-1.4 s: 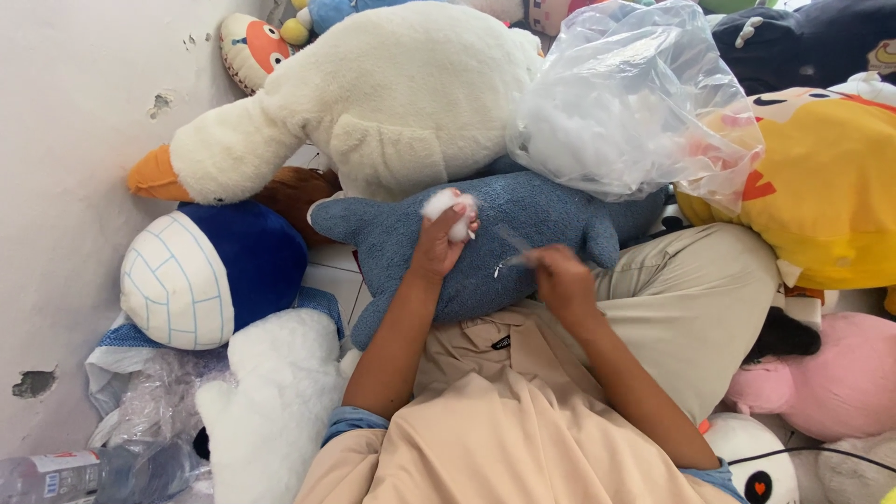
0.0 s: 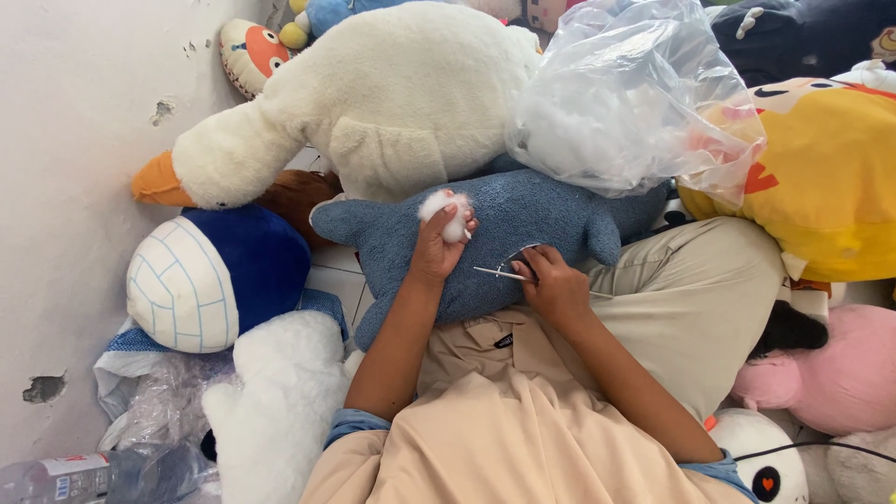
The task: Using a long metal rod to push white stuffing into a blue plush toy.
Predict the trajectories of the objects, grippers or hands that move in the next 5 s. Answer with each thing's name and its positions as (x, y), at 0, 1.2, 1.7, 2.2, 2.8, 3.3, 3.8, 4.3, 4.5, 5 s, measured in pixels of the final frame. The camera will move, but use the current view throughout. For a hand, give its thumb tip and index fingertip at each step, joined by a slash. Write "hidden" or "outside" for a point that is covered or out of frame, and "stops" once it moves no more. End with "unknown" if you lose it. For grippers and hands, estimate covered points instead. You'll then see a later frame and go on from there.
long metal rod: (539, 281) (567, 293) (571, 291) (572, 265) (580, 274) (581, 260) (569, 261) (593, 259) (565, 254) (532, 229)
wad of white stuffing: (445, 213) (444, 212) (447, 210) (453, 210) (454, 210) (455, 216) (457, 216) (478, 224) (487, 230) (496, 227)
left hand: (454, 205)/(449, 193) (452, 204)/(449, 192) (455, 202)/(452, 189) (462, 205)/(458, 191) (465, 206)/(460, 191) (468, 212)/(463, 198) (469, 211)/(463, 197) (492, 222)/(489, 204) (510, 235)/(502, 209) (522, 241)/(513, 215)
right hand: (517, 266)/(525, 251) (528, 260)/(525, 263) (519, 270)/(524, 262) (539, 258)/(535, 253) (544, 260)/(538, 253) (551, 258)/(541, 258) (544, 258)/(536, 260) (566, 257)/(551, 261) (549, 237)/(545, 234) (516, 245)/(521, 235)

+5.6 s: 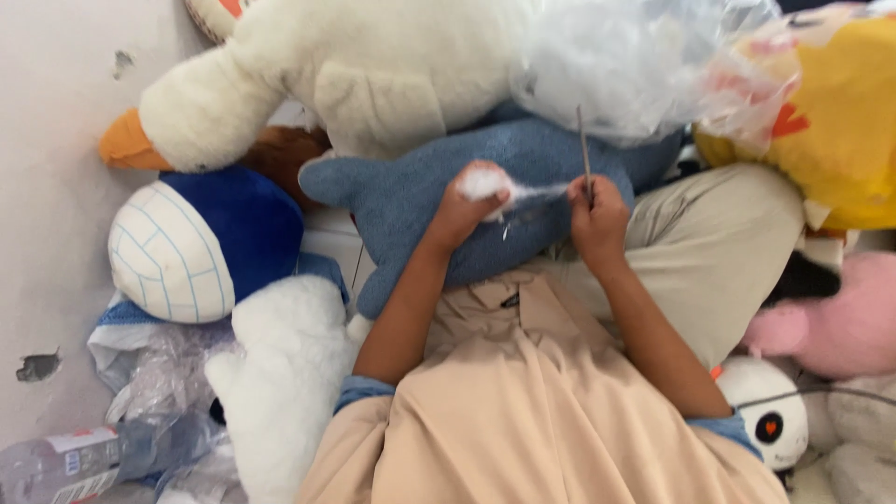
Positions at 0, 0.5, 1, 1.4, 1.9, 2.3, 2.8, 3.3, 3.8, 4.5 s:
long metal rod: (585, 161) (527, 205) (522, 190) (517, 210) (621, 198) (593, 225) (568, 224) (551, 237) (556, 231) (576, 204)
wad of white stuffing: (484, 185) (479, 185) (482, 185) (456, 180) (457, 180) (459, 181) (459, 182) (462, 183) (464, 183) (476, 188)
left hand: (511, 195)/(499, 171) (500, 184)/(492, 167) (502, 189)/(492, 168) (462, 170)/(462, 158) (461, 172)/(462, 155) (465, 173)/(464, 158) (465, 173)/(464, 159) (470, 175)/(468, 160) (474, 178)/(469, 162) (496, 198)/(484, 167)
right hand: (573, 188)/(574, 196) (530, 218)/(525, 220) (517, 214)/(522, 204) (515, 236)/(518, 230) (614, 190)/(576, 198) (556, 219)/(550, 215) (536, 219)/(540, 218) (515, 230)/(518, 228) (524, 221)/(527, 224) (578, 207)/(565, 202)

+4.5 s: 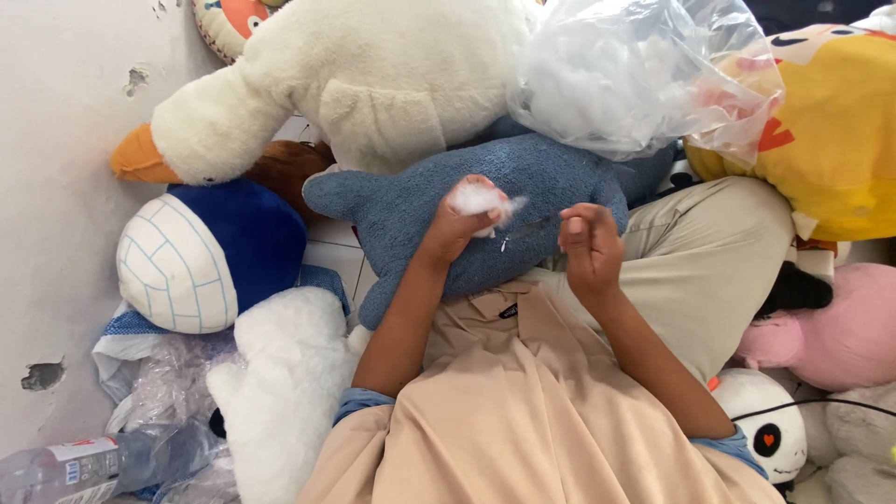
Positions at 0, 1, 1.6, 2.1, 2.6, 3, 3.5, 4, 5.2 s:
long metal rod: (574, 218) (550, 203) (517, 215) (613, 204) (596, 242) (622, 236) (576, 230) (578, 243) (578, 240)
wad of white stuffing: (479, 203) (496, 217) (464, 200) (467, 202) (470, 202) (470, 203) (470, 204) (471, 204) (479, 200)
left hand: (497, 213)/(486, 184) (513, 227)/(510, 208) (478, 197)/(470, 176) (480, 199)/(473, 179) (483, 200)/(475, 179) (484, 200)/(476, 179) stops
right hand: (575, 221)/(563, 217) (548, 220)/(550, 230) (527, 232)/(531, 217) (594, 215)/(571, 219) (566, 235)/(556, 234) (593, 228)/(575, 231) (551, 225)/(544, 231) (548, 236)/(540, 239) (546, 237)/(541, 240)

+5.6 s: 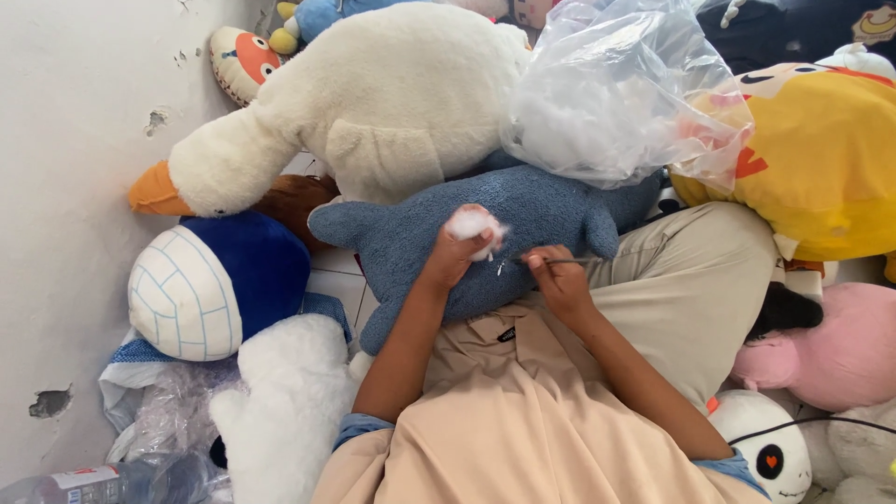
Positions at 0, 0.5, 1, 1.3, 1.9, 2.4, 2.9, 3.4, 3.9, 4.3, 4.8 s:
long metal rod: (560, 260) (530, 225) (516, 238) (517, 237) (522, 237) (585, 203) (531, 236) (561, 232) (628, 263) (554, 274) (554, 277)
wad of white stuffing: (476, 230) (490, 239) (490, 239) (493, 240) (490, 240) (485, 239) (462, 230) stops
left hand: (490, 231)/(481, 211) (511, 260)/(507, 228) (514, 247)/(507, 233) (516, 251)/(508, 240) (509, 245)/(504, 238) (502, 239)/(497, 226) (469, 216)/(468, 220) stops
right hand: (532, 258)/(527, 263) (500, 262)/(514, 237) (508, 255)/(512, 241) (518, 250)/(515, 247) (511, 253)/(513, 248) (565, 224)/(570, 228) (532, 245)/(533, 245) (545, 259)/(547, 243) (596, 257)/(578, 260) (526, 265)/(526, 264) (518, 271)/(518, 270)

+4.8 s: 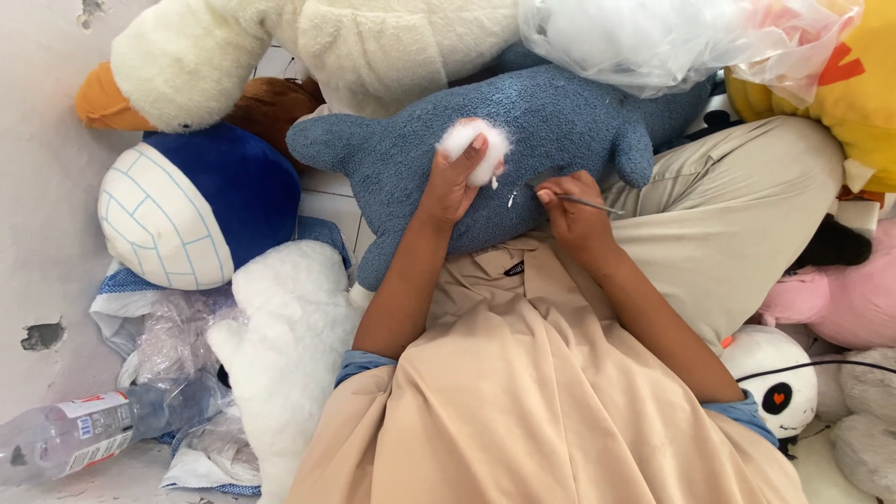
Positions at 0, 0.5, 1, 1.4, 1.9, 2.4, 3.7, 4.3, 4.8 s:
long metal rod: (581, 202) (567, 222) (558, 223) (577, 198) (549, 182) (595, 168) (682, 190) (618, 191) (613, 188)
wad of white stuffing: (473, 148) (476, 148) (481, 150) (494, 154) (513, 171) (509, 162) (477, 152) stops
left hand: (483, 135)/(481, 124) (485, 136)/(483, 127) (494, 136)/(490, 127) (512, 153)/(504, 139) (544, 188)/(537, 161) (529, 175)/(524, 154) (486, 137)/(483, 127) stops
right hand: (540, 193)/(540, 191) (535, 186)/(538, 180) (531, 190)/(534, 182) (588, 177)/(569, 194) (533, 192)/(540, 186) (571, 163)/(574, 176) (630, 189)/(614, 184) (580, 186)/(572, 182) (579, 184)/(571, 185)

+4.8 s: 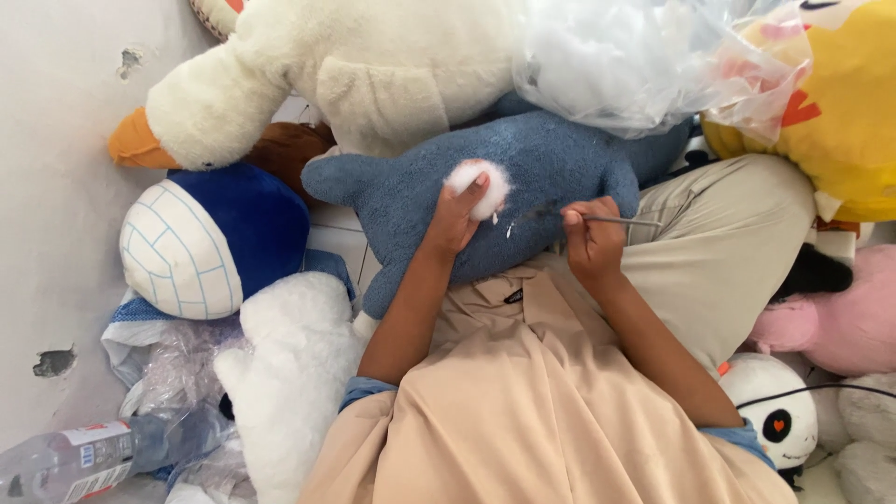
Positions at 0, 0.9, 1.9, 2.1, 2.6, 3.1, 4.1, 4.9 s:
long metal rod: (599, 217) (562, 242) (568, 226) (599, 213) (564, 189) (597, 204) (537, 186) (658, 206)
wad of white stuffing: (477, 186) (484, 183) (498, 191) (505, 198) (513, 212) (510, 208) (487, 189) (486, 197)
left hand: (485, 173)/(484, 166) (494, 169)/(489, 160) (518, 192)/(505, 171) (528, 208)/(519, 185) (534, 226)/(530, 210) (531, 225)/(526, 207) (502, 183)/(492, 169) (500, 189)/(491, 176)
right hand: (568, 213)/(561, 214) (534, 216)/(534, 207) (553, 214)/(546, 213) (593, 205)/(570, 233) (535, 227)/(539, 224) (564, 212)/(569, 202) (534, 212)/(537, 211) (620, 205)/(593, 216)

